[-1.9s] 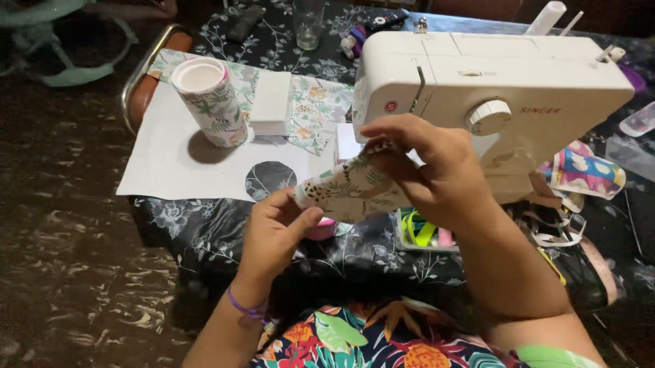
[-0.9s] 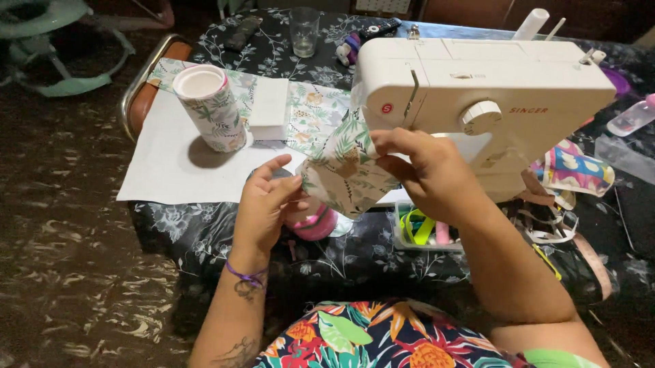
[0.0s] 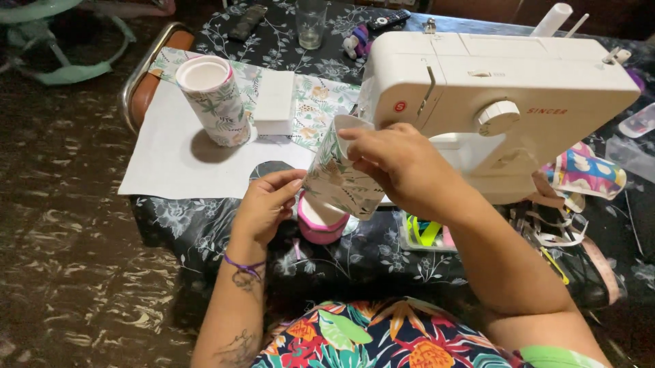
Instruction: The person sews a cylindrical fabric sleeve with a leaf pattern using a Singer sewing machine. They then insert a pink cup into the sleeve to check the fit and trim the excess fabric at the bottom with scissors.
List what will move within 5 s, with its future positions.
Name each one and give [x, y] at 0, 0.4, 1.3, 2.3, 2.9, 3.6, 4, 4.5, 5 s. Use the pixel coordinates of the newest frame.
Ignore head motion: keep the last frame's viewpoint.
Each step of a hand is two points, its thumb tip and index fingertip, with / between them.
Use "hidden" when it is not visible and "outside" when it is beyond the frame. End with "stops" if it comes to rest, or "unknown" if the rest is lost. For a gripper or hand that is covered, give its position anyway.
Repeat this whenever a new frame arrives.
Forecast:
leaf-patterned fabric sleeve: [343, 172] [335, 175] [334, 195] [357, 216] [309, 276] [321, 286] [331, 255] [336, 239] [343, 234]
left hand: [302, 183]/[305, 174] [296, 187]/[296, 181] [306, 219]/[303, 207] [307, 217]/[304, 201] [308, 206]/[306, 199] [297, 244]/[296, 246] [298, 205]/[293, 212] [308, 191]/[303, 198] [312, 188]/[311, 195]
right hand: [356, 163]/[353, 166] [343, 170]/[357, 174] [361, 220]/[368, 193] [373, 208]/[373, 199] [357, 222]/[362, 215] [348, 250]/[350, 251] [353, 208]/[352, 210] [355, 193]/[357, 187] [352, 191]/[353, 191]

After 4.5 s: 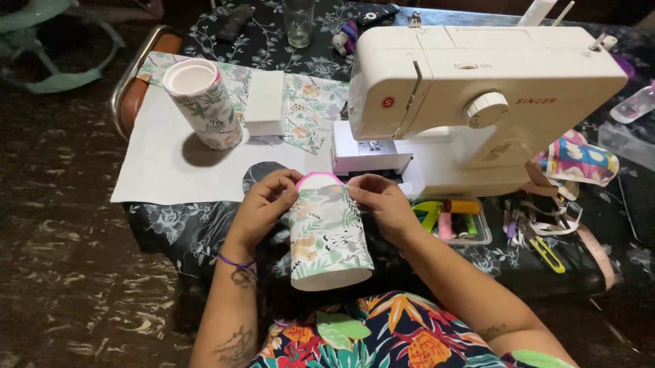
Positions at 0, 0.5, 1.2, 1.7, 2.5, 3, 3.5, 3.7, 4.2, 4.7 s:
pink cup with white base: [319, 181] [319, 181] [319, 181] [334, 229] [334, 230] [332, 230] [327, 234] [330, 235] [320, 249] [313, 230]
leaf-patterned fabric sleeve: [329, 237] [336, 232] [335, 224] [343, 241] [335, 234] [333, 229] [308, 177] [314, 182] [343, 204] [361, 212]
left hand: [299, 190]/[294, 198] [302, 188]/[302, 195] [303, 197]/[305, 199] [305, 263]/[289, 203] [330, 264]/[301, 206] [314, 256]/[302, 205] [293, 217]/[322, 216] [317, 234]/[308, 204] [327, 272]/[302, 208] [322, 271]/[309, 207]
right hand: [346, 190]/[349, 185] [344, 189]/[344, 189] [350, 197]/[342, 200] [351, 254]/[356, 198] [338, 237]/[342, 192] [335, 250]/[343, 195] [339, 260]/[347, 199] [340, 269]/[349, 209] [363, 232]/[375, 209] [365, 248]/[357, 215]

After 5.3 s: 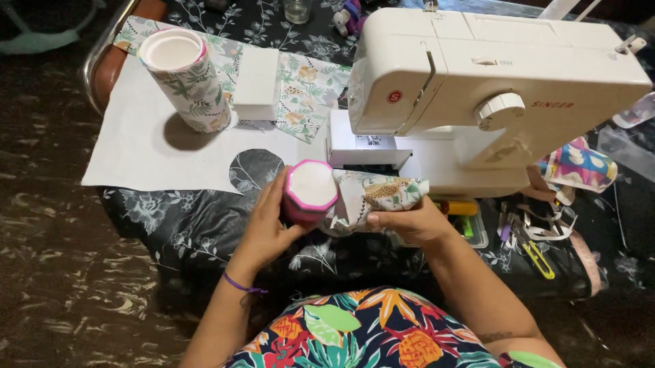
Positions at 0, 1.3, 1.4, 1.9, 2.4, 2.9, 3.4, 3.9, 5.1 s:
leaf-patterned fabric sleeve: [377, 199] [319, 171] [324, 174] [342, 208] [309, 265] [310, 274] [326, 274] [323, 222] [321, 173]
left hand: [311, 229]/[287, 170] [280, 189]/[277, 176] [279, 188]/[277, 175] [286, 194]/[286, 184] [296, 220]/[302, 207] [301, 226]/[307, 219] [293, 228]/[291, 230] [290, 176]/[289, 185] [294, 166]/[296, 166]
right hand: [361, 216]/[356, 188] [332, 183]/[344, 156] [386, 176]/[384, 157] [361, 179]/[345, 178] [325, 198]/[320, 189] [330, 231]/[331, 233] [340, 214]/[341, 219] [338, 171]/[338, 175] [330, 180]/[330, 183]

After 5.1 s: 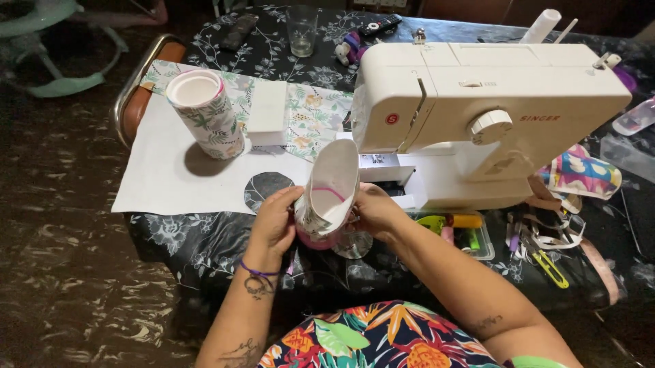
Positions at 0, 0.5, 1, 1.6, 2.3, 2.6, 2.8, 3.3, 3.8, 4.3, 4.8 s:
pink cup with white base: [322, 213] [322, 213] [322, 213] [322, 213] [322, 213] [316, 218] [329, 222] [406, 202] [504, 162] hidden hidden
leaf-patterned fabric sleeve: [329, 192] [325, 202] [325, 209] [322, 222] [322, 222] [326, 222] [330, 227] [350, 235] [372, 221] [386, 223] [417, 221]
left hand: [303, 187]/[305, 187] [298, 251]/[291, 186] [312, 251]/[304, 206] [311, 255]/[303, 209] [314, 258]/[294, 198] [325, 264]/[304, 203] [329, 275]/[305, 206] [344, 279]/[319, 214] [378, 274]/[326, 202] [385, 273]/[346, 211] [415, 279]/[385, 210]
right hand: [337, 199]/[338, 202] [351, 219]/[356, 190] [328, 250]/[334, 217] [326, 253]/[334, 218] [331, 258]/[343, 217] [326, 255]/[338, 222] [328, 258]/[339, 224] [358, 270]/[362, 221] [386, 257]/[386, 208] [420, 244]/[411, 208] [438, 257]/[423, 205]

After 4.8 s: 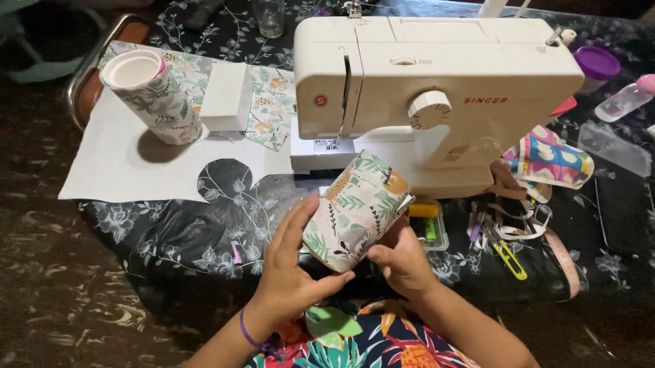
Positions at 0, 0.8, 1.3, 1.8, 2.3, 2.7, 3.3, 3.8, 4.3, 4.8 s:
pink cup with white base: hidden hidden [322, 231] [317, 225] [320, 202] [317, 185] hidden hidden hidden hidden
leaf-patterned fabric sleeve: [355, 212] [326, 229] [307, 234] [316, 230] [314, 219] [313, 213] [305, 214] [293, 222] [287, 225] [283, 223]
left hand: [350, 272]/[317, 200] [316, 273]/[298, 203] [308, 274]/[278, 208] [307, 295]/[287, 210] [288, 251]/[275, 225] [284, 250]/[273, 227] [294, 263]/[273, 216] [291, 265]/[264, 204] [286, 265]/[250, 199] [274, 256]/[277, 210]
right hand: [371, 250]/[371, 195] [348, 256]/[350, 252] [339, 285]/[344, 264] [322, 277]/[344, 202] [332, 259]/[356, 210] [327, 268]/[354, 202] [327, 260]/[341, 202] [320, 259]/[328, 209] [316, 261]/[322, 222] [323, 257]/[324, 237]

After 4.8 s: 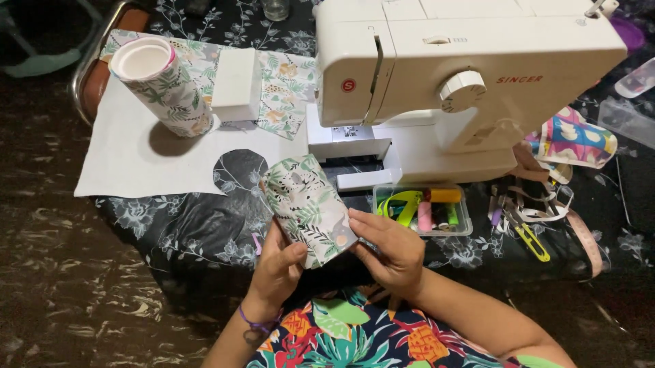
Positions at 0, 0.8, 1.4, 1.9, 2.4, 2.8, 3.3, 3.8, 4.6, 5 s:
leaf-patterned fabric sleeve: [309, 211] [309, 228] [305, 228] [291, 216] [292, 221] [291, 230] [282, 229] [269, 233] [272, 224] [272, 226]
left hand: [303, 245]/[299, 198] [303, 254]/[318, 220] [295, 258]/[312, 211] [300, 243]/[315, 225] [279, 255]/[227, 192] [273, 255]/[267, 251] [258, 256]/[255, 252] [259, 259]/[243, 264] [270, 246]/[249, 255] [271, 250]/[247, 260]
right hand: [352, 243]/[353, 224] [360, 256]/[362, 244] [352, 259]/[356, 245] [337, 256]/[325, 245] [341, 240]/[337, 243] [341, 237]/[335, 238] [336, 236]/[332, 238] [324, 237]/[318, 239] [318, 239]/[318, 234] [319, 243]/[321, 237]

